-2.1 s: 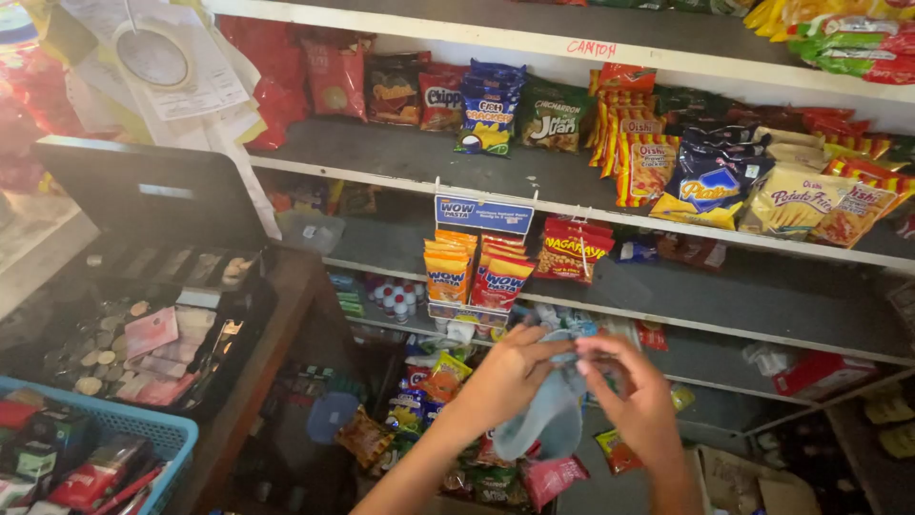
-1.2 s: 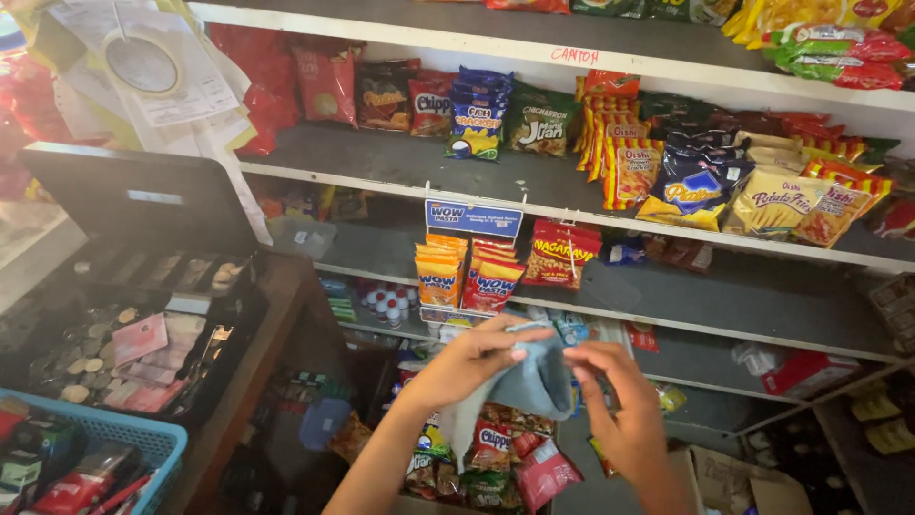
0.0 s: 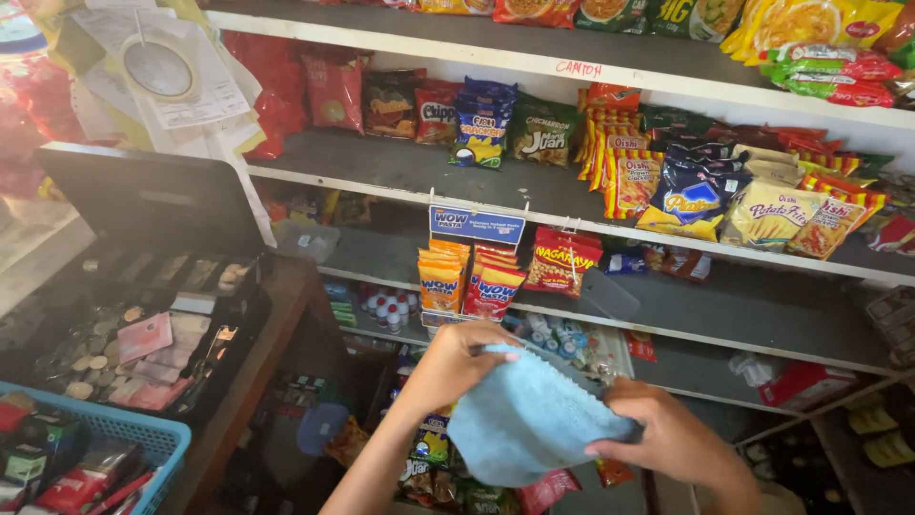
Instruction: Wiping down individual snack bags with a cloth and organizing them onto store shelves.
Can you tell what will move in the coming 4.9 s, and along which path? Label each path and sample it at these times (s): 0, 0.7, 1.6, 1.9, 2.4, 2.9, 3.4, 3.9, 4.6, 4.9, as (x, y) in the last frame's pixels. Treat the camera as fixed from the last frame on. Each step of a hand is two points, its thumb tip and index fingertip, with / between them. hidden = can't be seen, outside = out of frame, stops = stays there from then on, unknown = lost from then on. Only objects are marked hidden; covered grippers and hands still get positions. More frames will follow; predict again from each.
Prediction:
light blue cloth: (529, 416) (553, 399) (563, 384) (567, 399) (545, 446) (581, 413) (570, 426) outside (476, 494) (468, 475)
left hand: (510, 362)/(519, 349) (503, 355)/(516, 340) (582, 351)/(593, 326) (566, 413)/(569, 338) (538, 465)/(541, 431) (581, 424)/(575, 400) (555, 420)/(547, 401) (479, 481)/(467, 465) (456, 478)/(460, 468) (443, 452)/(447, 444)
right hand: (590, 452)/(601, 433) (639, 383)/(636, 365) (581, 376)/(588, 330) (600, 347)/(590, 336) (591, 393)/(594, 348) (602, 428)/(620, 382) (577, 454)/(582, 409) (504, 510)/outside (493, 473)/(503, 482) (472, 476)/(479, 452)

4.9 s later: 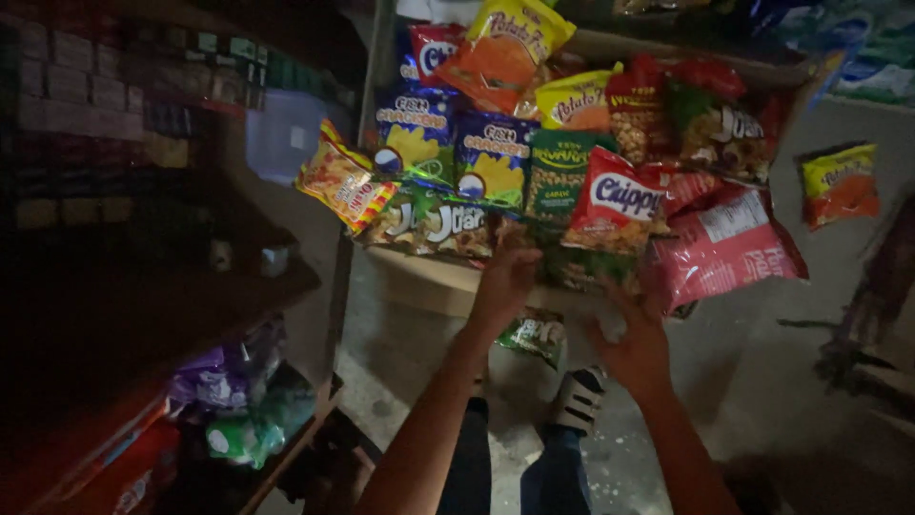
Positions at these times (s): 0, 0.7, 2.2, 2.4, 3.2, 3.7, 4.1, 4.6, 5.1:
light blue cloth: (589, 318) (606, 305) hidden hidden hidden hidden hidden hidden hidden
red Chippy snack bag: (619, 203) (584, 205) hidden hidden hidden hidden hidden hidden hidden
left hand: (531, 270)/(538, 256) (546, 231)/(542, 228) unknown
right hand: (596, 317)/(615, 274) (607, 287)/(629, 252) unknown

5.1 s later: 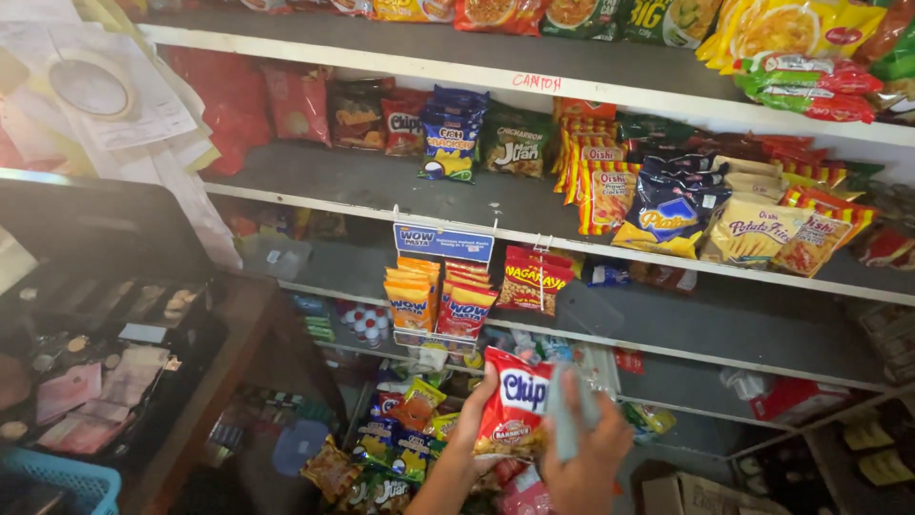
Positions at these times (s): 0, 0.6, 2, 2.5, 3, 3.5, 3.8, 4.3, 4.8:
light blue cloth: (569, 411) (581, 425) (528, 422) (493, 449) (512, 430) (509, 423) (537, 424) (533, 424) (525, 438)
red Chippy snack bag: (516, 405) (505, 396) (521, 390) (498, 383) (492, 383) (514, 380) (494, 386) (507, 401) (505, 399)
left hand: (486, 361)/(527, 350) (470, 355)/(508, 342) (512, 434)/(516, 385) (471, 366)/(483, 351) (470, 373)/(483, 356) (487, 380)/(497, 359) (456, 367)/(492, 363) (474, 387)/(498, 376) (470, 382)/(494, 371)
right hand: (539, 428)/(557, 384) (584, 407)/(605, 400) (525, 434)/(521, 387) (493, 472)/(489, 417) (493, 452)/(511, 399) (512, 456)/(507, 381) (533, 442)/(544, 387) (528, 434)/(541, 381) (523, 463)/(532, 403)

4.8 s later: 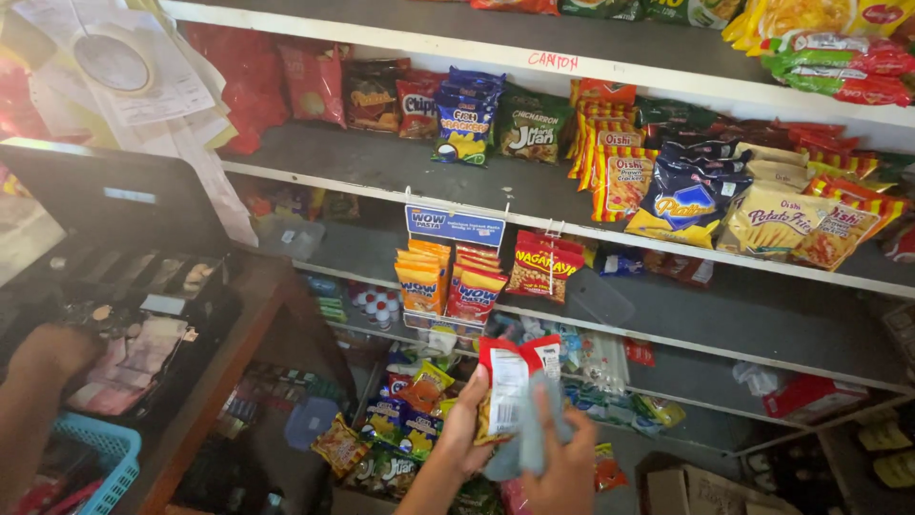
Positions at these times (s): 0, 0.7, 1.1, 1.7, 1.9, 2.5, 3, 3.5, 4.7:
light blue cloth: (535, 426) (578, 421) (548, 428) (553, 446) (582, 397) (530, 404) (537, 419) (544, 428) (529, 419)
red Chippy snack bag: (516, 386) (509, 379) (533, 400) (504, 405) (481, 375) (502, 405) (508, 405) (506, 402) (516, 398)
left hand: (481, 368)/(506, 358) (465, 361)/(503, 356) (513, 381)/(529, 349) (491, 417)/(498, 384) (491, 387)/(466, 347) (499, 418)/(508, 377) (497, 393)/(503, 371) (483, 378)/(505, 383) (511, 400)/(519, 374)
right hand: (532, 451)/(543, 391) (595, 398)/(614, 383) (513, 423)/(544, 381) (536, 416)/(539, 402) (565, 400)/(591, 361) (505, 409)/(527, 362) (529, 399)/(548, 359) (538, 417)/(552, 377) (520, 436)/(533, 389)

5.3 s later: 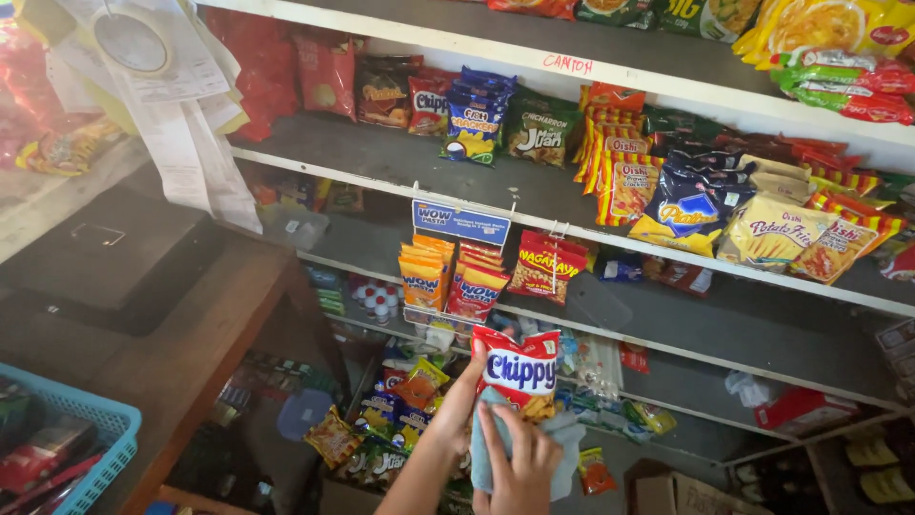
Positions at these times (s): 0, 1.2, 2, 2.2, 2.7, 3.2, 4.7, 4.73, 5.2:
light blue cloth: (515, 446) (529, 412) (552, 426) (525, 439) (535, 448) (527, 445) (520, 422) (511, 431) (541, 434)
red Chippy snack bag: (518, 375) (507, 387) (525, 398) (536, 384) (540, 387) (533, 391) (526, 380) (527, 380) (513, 392)
left hand: (479, 348)/(516, 361) (484, 353)/(514, 341) (514, 378)/(537, 365) (514, 367)/(534, 363) (513, 366)/(538, 376) (509, 375)/(523, 365) (502, 367)/(524, 361) (498, 362)/(523, 362) (491, 357)/(523, 351)
right hand: (481, 460)/(487, 407) (522, 431)/(528, 371) (543, 419)/(556, 368) (519, 453)/(523, 397) (519, 451)/(528, 401) (531, 463)/(531, 404) (514, 441)/(518, 386) (509, 449)/(510, 392) (549, 426)/(546, 368)

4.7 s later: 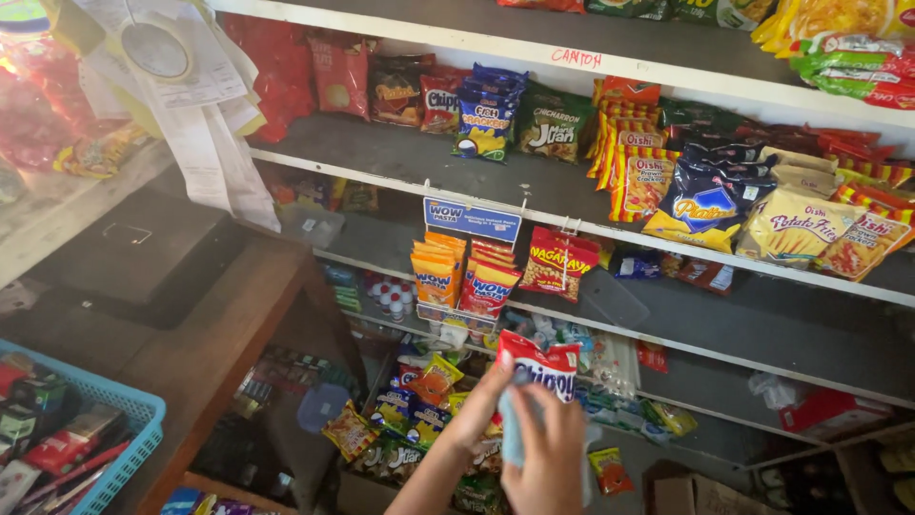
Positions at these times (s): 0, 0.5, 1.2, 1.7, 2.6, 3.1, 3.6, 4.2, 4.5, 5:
light blue cloth: (520, 426) (549, 430) (559, 426) (562, 419) (542, 425) (549, 464) (519, 418) (526, 434) (546, 401) (578, 433)
red Chippy snack bag: (538, 376) (523, 388) (516, 403) (525, 394) (534, 380) (546, 394) (528, 362) (520, 373) (520, 382) (502, 356)
left hand: (508, 357)/(534, 358) (501, 353)/(534, 346) (520, 428)/(533, 350) (529, 416)/(542, 352) (492, 350)/(523, 325) (518, 396)/(511, 343) (518, 408)/(510, 334) (500, 419)/(511, 348) (503, 383)/(514, 355) (463, 341)/(485, 328)
right hand: (519, 444)/(519, 387) (558, 422)/(554, 364) (568, 430)/(562, 375) (578, 414)/(575, 363) (550, 381)/(571, 341) (569, 401)/(573, 380) (512, 443)/(495, 395) (525, 435)/(518, 392) (542, 424)/(544, 365) (583, 435)/(589, 377)

